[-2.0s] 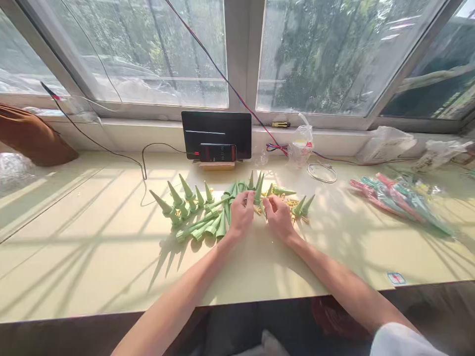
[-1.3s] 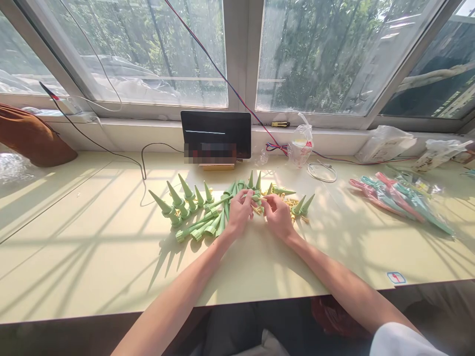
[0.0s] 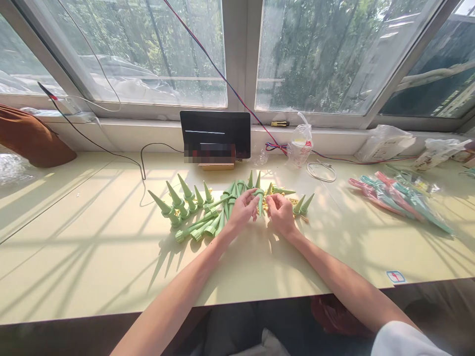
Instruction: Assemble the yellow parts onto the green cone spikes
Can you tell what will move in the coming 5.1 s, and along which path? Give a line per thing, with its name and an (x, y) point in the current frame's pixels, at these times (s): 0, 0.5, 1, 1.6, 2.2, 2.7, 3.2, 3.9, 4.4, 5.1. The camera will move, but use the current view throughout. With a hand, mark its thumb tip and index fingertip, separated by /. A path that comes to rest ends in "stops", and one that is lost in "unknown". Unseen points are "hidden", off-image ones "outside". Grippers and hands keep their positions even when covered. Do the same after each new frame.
right hand: (267, 197)/(267, 204) (268, 195)/(269, 206) (263, 199)/(262, 206) (260, 201)/(260, 203) (264, 199)/(269, 210) (267, 200)/(276, 211) (261, 201)/(260, 198) (260, 204)/(260, 207) (260, 205)/(265, 214) (260, 202)/(263, 214)

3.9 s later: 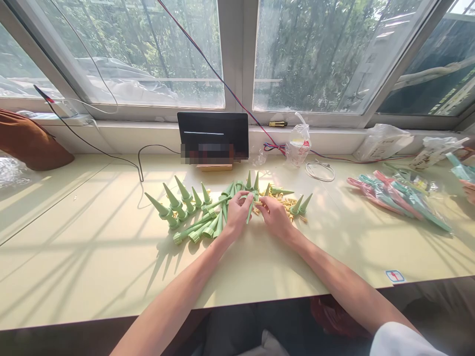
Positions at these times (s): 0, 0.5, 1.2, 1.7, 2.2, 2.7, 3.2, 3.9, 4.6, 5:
right hand: (259, 205)/(258, 208) (259, 205)/(264, 214) (259, 202)/(261, 215) (259, 200)/(263, 213) (256, 204)/(259, 204) (259, 202)/(264, 211) (266, 197)/(271, 211) (262, 198)/(262, 205) (259, 204)/(257, 207) (260, 204)/(261, 212)

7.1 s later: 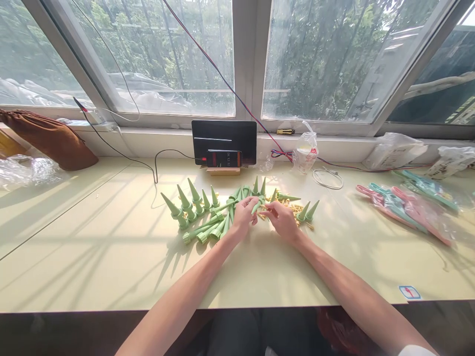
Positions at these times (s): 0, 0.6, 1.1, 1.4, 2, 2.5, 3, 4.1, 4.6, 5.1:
green cone spike: (258, 206) (259, 207) (262, 212) (264, 214) (262, 212) (263, 212) (264, 213) stops
left hand: (261, 199)/(260, 203) (263, 200)/(261, 205) (267, 201)/(267, 201) (269, 202)/(268, 202) (266, 200)/(264, 201) (267, 201)/(265, 202) (268, 201)/(266, 202) (269, 202)/(266, 202) (269, 202)/(266, 202) (271, 206)/(271, 204)
right hand: (262, 211)/(265, 211) (264, 210)/(268, 215) (270, 204)/(277, 217) (271, 203)/(279, 216) (270, 202)/(274, 215) (272, 203)/(277, 215) stops

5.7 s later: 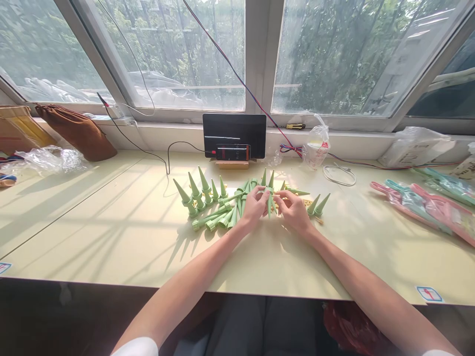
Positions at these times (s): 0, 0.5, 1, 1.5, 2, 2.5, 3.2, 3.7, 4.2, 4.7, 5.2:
left hand: (273, 189)/(270, 192) (273, 190)/(270, 194) (274, 192)/(271, 195) (275, 193)/(272, 193) (274, 190)/(270, 193) (273, 189)/(268, 190) (274, 190)/(271, 193) (275, 191)/(272, 190) (278, 193)/(275, 203) (279, 194)/(275, 205) unknown
right hand: (275, 197)/(275, 198) (276, 198)/(276, 205) (275, 198)/(279, 210) (275, 196)/(281, 209) (275, 195)/(278, 205) (275, 195)/(278, 199) (277, 197)/(279, 204) (276, 196)/(280, 203) (275, 197)/(279, 208) stops

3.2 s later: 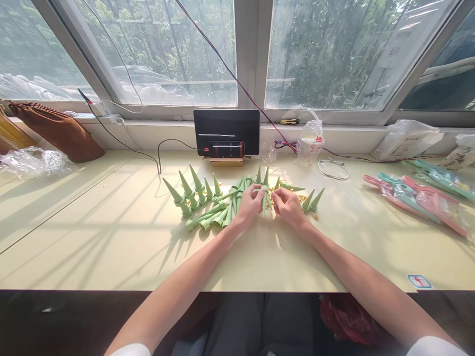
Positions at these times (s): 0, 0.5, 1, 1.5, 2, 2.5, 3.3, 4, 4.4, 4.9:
left hand: (269, 187)/(266, 190) (269, 188)/(266, 188) (273, 190)/(270, 200) (273, 191)/(270, 202) unknown

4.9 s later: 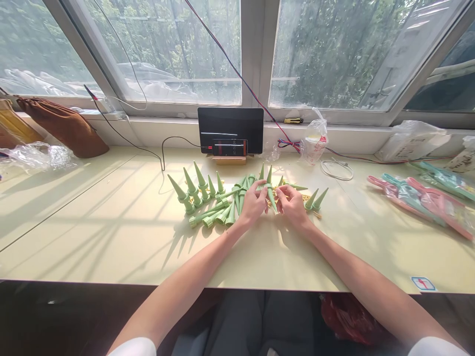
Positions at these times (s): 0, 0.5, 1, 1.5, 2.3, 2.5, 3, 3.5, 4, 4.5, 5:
green cone spike: (271, 196) (271, 192) (268, 201) (261, 211) stops
left hand: (270, 187)/(270, 183) (277, 195)/(277, 189) (272, 191)/(260, 203) (260, 205)/(252, 205) (256, 210)/(251, 207) (262, 197)/(256, 204) (262, 196)/(265, 197) (258, 199)/(260, 208) (258, 199)/(259, 206) (260, 200)/(258, 203) (268, 193)/(267, 195)
right hand: (276, 189)/(277, 194) (278, 187)/(280, 195) (279, 186)/(278, 195) (277, 187)/(278, 197) (276, 189)/(278, 198) (276, 189)/(279, 199) (275, 189)/(277, 196) (272, 192)/(279, 203) (272, 192)/(278, 204) (272, 191)/(278, 204) (270, 196)/(272, 191)

